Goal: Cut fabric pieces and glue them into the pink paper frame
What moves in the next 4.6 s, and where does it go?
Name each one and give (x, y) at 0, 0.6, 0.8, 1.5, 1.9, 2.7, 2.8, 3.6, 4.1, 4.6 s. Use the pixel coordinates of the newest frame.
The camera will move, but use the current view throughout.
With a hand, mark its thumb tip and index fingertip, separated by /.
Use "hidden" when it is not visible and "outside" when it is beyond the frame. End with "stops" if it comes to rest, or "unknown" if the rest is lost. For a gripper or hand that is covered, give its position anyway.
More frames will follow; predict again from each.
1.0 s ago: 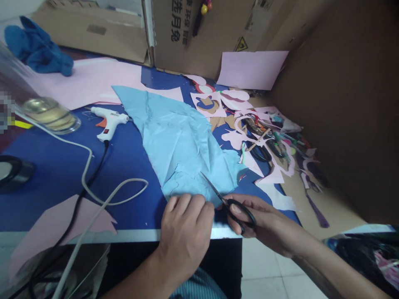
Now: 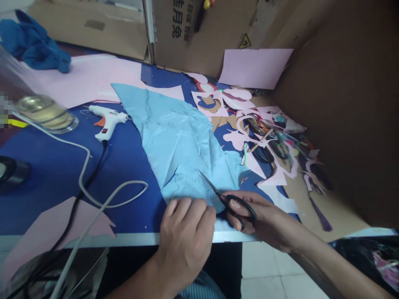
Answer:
black-handled scissors: (224, 199) (221, 196) (220, 195) (218, 193) (223, 188) (217, 179) (217, 177) (213, 176) (211, 175) (207, 173)
large light blue fabric sheet: (178, 138) (177, 137) (177, 137) (176, 137) (177, 137) (174, 136) (173, 136) (170, 136) stops
left hand: (207, 212)/(214, 216) (207, 213)/(215, 216) (209, 214)/(215, 218) (207, 216)/(215, 219) (207, 215)/(215, 220) (205, 218)/(213, 223) (204, 218)/(213, 223) (204, 218)/(214, 222) (202, 218)/(213, 223) (201, 221)/(214, 228)
right hand: (228, 201)/(233, 214) (225, 198)/(231, 210) (224, 200)/(228, 210) (222, 197)/(226, 207) (228, 189)/(218, 197) (223, 181)/(216, 188) (222, 181)/(215, 187) (222, 183)/(213, 184) (223, 183)/(213, 184) (217, 181)/(209, 183)

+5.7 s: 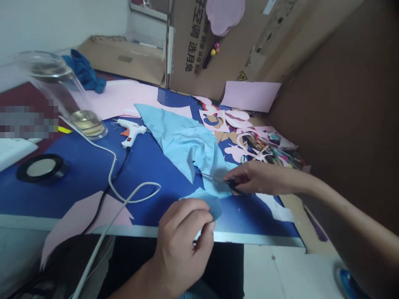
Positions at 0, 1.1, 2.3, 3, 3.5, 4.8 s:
black-handled scissors: (227, 182) (265, 199) (265, 199) (265, 199) hidden (207, 143)
large light blue fabric sheet: (185, 141) (206, 121) (250, 113) stops
small light blue fabric piece: (204, 201) (198, 151) (223, 143) (214, 136) (214, 136) (207, 129)
left hand: (205, 217)/(214, 226) (200, 139)/(187, 143) (213, 129)/(223, 133) (208, 129)/(215, 128) (208, 127)/(215, 126) (199, 126)/(204, 131)
right hand: (235, 193)/(225, 188) (237, 103)/(233, 105) (242, 128)/(239, 126) (256, 161)/(249, 154) unknown

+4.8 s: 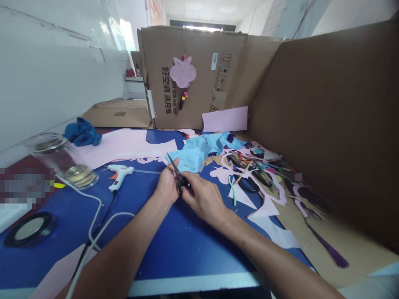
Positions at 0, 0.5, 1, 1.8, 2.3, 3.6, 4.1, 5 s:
black-handled scissors: (179, 177) (218, 162) (212, 162) (211, 159) (206, 166) (202, 172) stops
small light blue fabric piece: (186, 160) (190, 164) (190, 166) (185, 162) (177, 158) (175, 160) stops
left hand: (180, 159)/(183, 163) (191, 167)/(188, 152) (189, 161)/(191, 155) (176, 155)/(181, 147) (168, 151)/(173, 142) stops
right hand: (185, 188)/(178, 176) (209, 162)/(215, 156) (203, 170)/(211, 159) (211, 163)/(207, 160) (206, 172)/(203, 168) (205, 184)/(201, 177) stops

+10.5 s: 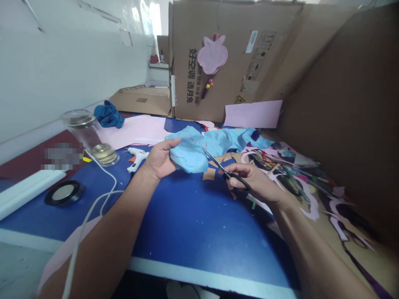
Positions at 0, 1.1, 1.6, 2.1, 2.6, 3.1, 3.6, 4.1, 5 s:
right hand: (226, 183)/(220, 174) (223, 183)/(219, 174) (222, 182)/(218, 174) (221, 182)/(218, 175) (222, 182)/(218, 174) (222, 182)/(218, 174) (222, 182)/(218, 174) (223, 175)/(220, 169) (216, 170)/(210, 173)

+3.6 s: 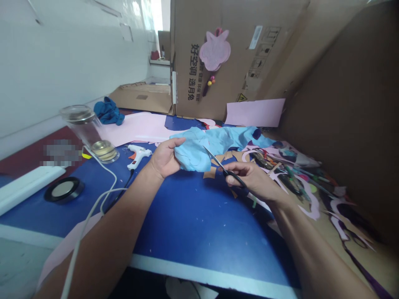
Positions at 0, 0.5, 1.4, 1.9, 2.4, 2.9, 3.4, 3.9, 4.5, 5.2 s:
black-handled scissors: (224, 169) (226, 164) (218, 166) (217, 165) (217, 164) (216, 164) (214, 165) stops
left hand: (186, 139)/(198, 132) (186, 138)/(196, 131) (188, 137)/(195, 129) (189, 138)/(196, 131) (191, 141)/(197, 132) (192, 141)/(199, 133) (198, 144)/(197, 136) (197, 144)/(196, 139) (196, 143)/(198, 138) (196, 143)/(204, 140)
right hand: (223, 180)/(219, 172) (225, 173)/(221, 167) (218, 168)/(211, 171) (218, 168)/(211, 170) (217, 167)/(211, 169) (215, 168)/(211, 169) (211, 171)/(208, 170) (209, 172)/(206, 169) (207, 173)/(207, 169) (206, 174)/(207, 170)

